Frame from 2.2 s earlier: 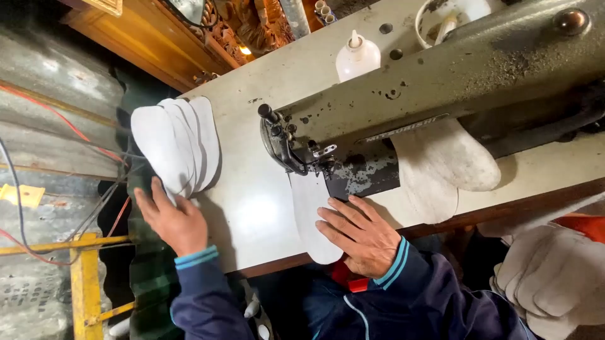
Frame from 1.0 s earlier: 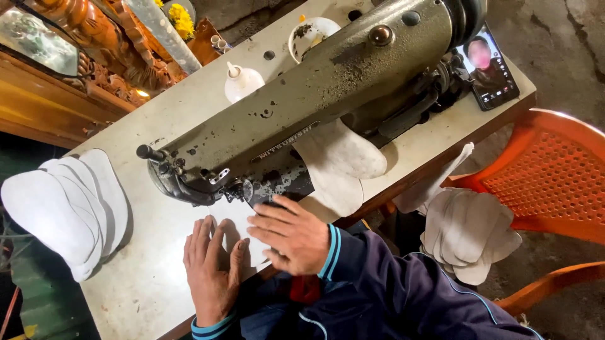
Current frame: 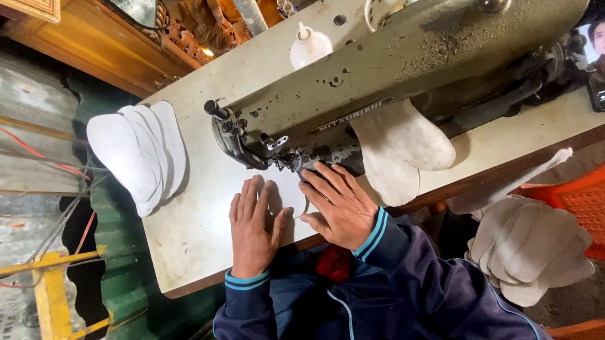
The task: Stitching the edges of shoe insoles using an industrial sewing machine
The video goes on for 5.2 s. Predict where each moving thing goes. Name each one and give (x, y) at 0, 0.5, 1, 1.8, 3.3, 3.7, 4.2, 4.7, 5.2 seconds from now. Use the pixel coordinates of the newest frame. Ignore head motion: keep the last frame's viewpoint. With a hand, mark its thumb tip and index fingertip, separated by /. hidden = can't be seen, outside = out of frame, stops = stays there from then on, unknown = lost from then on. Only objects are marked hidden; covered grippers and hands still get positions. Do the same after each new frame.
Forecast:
white fabric insole: (283, 182) (281, 177) (277, 175) (269, 171) (243, 176) (244, 210) (263, 205) (269, 212) (276, 213)
left hand: (289, 211)/(271, 184) (284, 201)/(268, 174) (282, 199)/(267, 173) (272, 189)/(266, 167) (284, 198)/(270, 179) (289, 205)/(279, 188) (272, 237)/(262, 218) (280, 250)/(271, 232) (290, 254)/(281, 235)
right hand: (297, 216)/(300, 185) (298, 217)/(299, 186) (293, 206)/(294, 180) stops

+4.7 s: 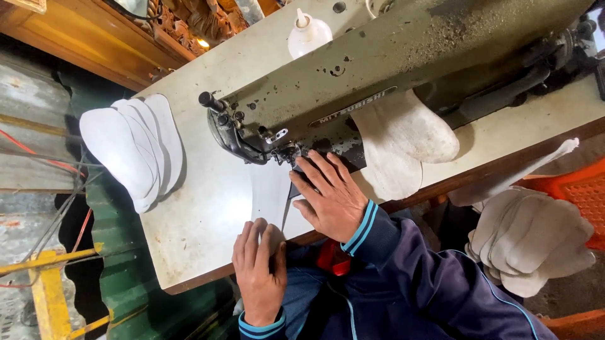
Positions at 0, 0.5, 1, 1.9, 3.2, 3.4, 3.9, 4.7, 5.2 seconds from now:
white fabric insole: (269, 208) (276, 208) (281, 203) (281, 189) (277, 178) (275, 177) (273, 175) (261, 164) (252, 139)
left hand: (281, 246)/(272, 227) (292, 250)/(282, 231) (299, 249)/(293, 232) (279, 215)/(275, 199) (281, 203)/(270, 182) (283, 203)/(271, 182) (281, 203)/(273, 183) (269, 181)/(265, 164) (263, 180)/(262, 161)
right hand: (295, 203)/(292, 173) (294, 203)/(291, 174) (309, 192)/(293, 176) (309, 191)/(294, 175) (301, 193)/(295, 175) (299, 194)/(293, 172) (299, 195)/(295, 176) (296, 196)/(294, 173) (294, 200)/(290, 171)

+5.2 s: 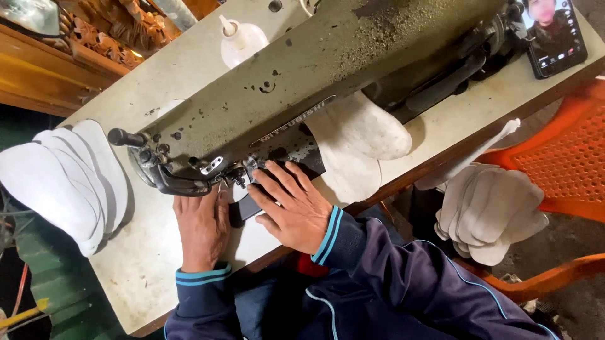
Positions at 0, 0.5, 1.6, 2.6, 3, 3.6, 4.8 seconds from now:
white fabric insole: (203, 156) (191, 158) (184, 215) (246, 224) (250, 222) (246, 215) (240, 197)
left hand: (222, 198)/(219, 177) (227, 193)/(220, 175) (236, 211)/(225, 192) (267, 252)/(254, 229) (293, 271)/(266, 236) (283, 265)/(257, 232) (269, 247)/(248, 224)
right hand: (255, 218)/(246, 188) (253, 219)/(244, 187) (255, 220)/(248, 189) (262, 212)/(252, 189) (259, 216)/(253, 193) (433, 210)/(430, 207) (471, 223)/(492, 220)

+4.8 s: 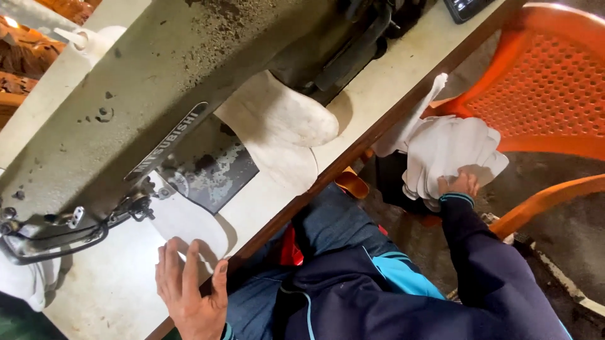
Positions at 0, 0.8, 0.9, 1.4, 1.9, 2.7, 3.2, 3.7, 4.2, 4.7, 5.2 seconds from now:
white fabric insole: (180, 219) (175, 221) (174, 218) (174, 225) (171, 222) (165, 218) (157, 217) (143, 199) (123, 193) (117, 187) (93, 176)
white fabric insole: (461, 151) (469, 154) (462, 153) (356, 227) hidden outside outside outside outside outside (107, 330)
left hand: (224, 262)/(195, 245) (208, 258)/(185, 239) (206, 257)/(184, 237) (197, 247)/(171, 228) (185, 248)/(173, 228) (186, 246)/(173, 226) (191, 245)/(178, 223) (186, 231)/(171, 214) (181, 227)/(168, 211) (175, 220)/(165, 207) (160, 212)/(144, 197)
right hand: (441, 177)/(461, 169) (486, 155)/(485, 148) (485, 146)/(484, 136) (407, 177)/(403, 173) (242, 248)/(249, 236) (227, 215)/(202, 209) (213, 226)/(202, 227) (203, 235)/(205, 232) (206, 258)/(192, 250) (206, 263)/(197, 266) (198, 246)/(188, 254)

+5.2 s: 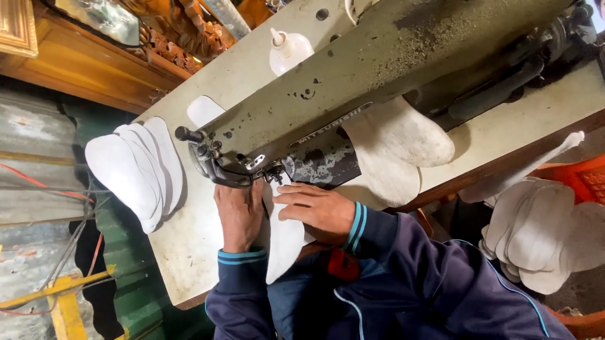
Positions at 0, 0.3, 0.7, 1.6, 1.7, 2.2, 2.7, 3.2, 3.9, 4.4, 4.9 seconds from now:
white fabric insole: (223, 138) (214, 128) (204, 137) (206, 137) (201, 141) (130, 158) (140, 177) stops
white fabric insole: (285, 225) (289, 229) (286, 224) (281, 215) (281, 213) (280, 206) (285, 202) (283, 195) (278, 187) (274, 183) (271, 184)
left hand: (257, 182)/(249, 166) (238, 179)/(227, 160) (222, 181)/(202, 171) (214, 178)/(198, 161) (212, 179)/(199, 164) (149, 189)/(130, 183) (268, 215)/(253, 195) (278, 209)/(262, 188) (281, 208)/(263, 181) (276, 205)/(263, 181) (274, 201)/(262, 179)
right hand: (290, 215)/(279, 219) (294, 216)/(287, 217) (293, 216)/(289, 214) (296, 217)/(283, 210) (296, 215)/(283, 209) (312, 234)/(284, 207) (311, 215)/(288, 203) (305, 199)/(293, 194) (303, 199)/(295, 191) (298, 201)/(293, 188) (295, 203)/(288, 188)

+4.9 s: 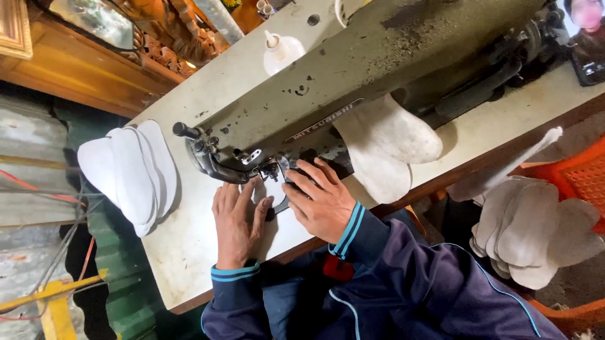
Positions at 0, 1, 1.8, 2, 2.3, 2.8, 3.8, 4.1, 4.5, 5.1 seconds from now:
white fabric insole: (265, 184) (250, 182) (217, 195) (224, 202) (229, 212) (255, 217) (269, 211) (271, 210) (273, 204) (269, 197)
left hand: (267, 201)/(256, 180) (265, 195)/(255, 181) (269, 206)/(258, 188) (274, 206)/(260, 189) (278, 206)/(259, 191) (276, 219)/(271, 196) (279, 244)/(274, 224) (281, 244)/(277, 224) (285, 243)/(278, 223) (282, 235)/(274, 214)

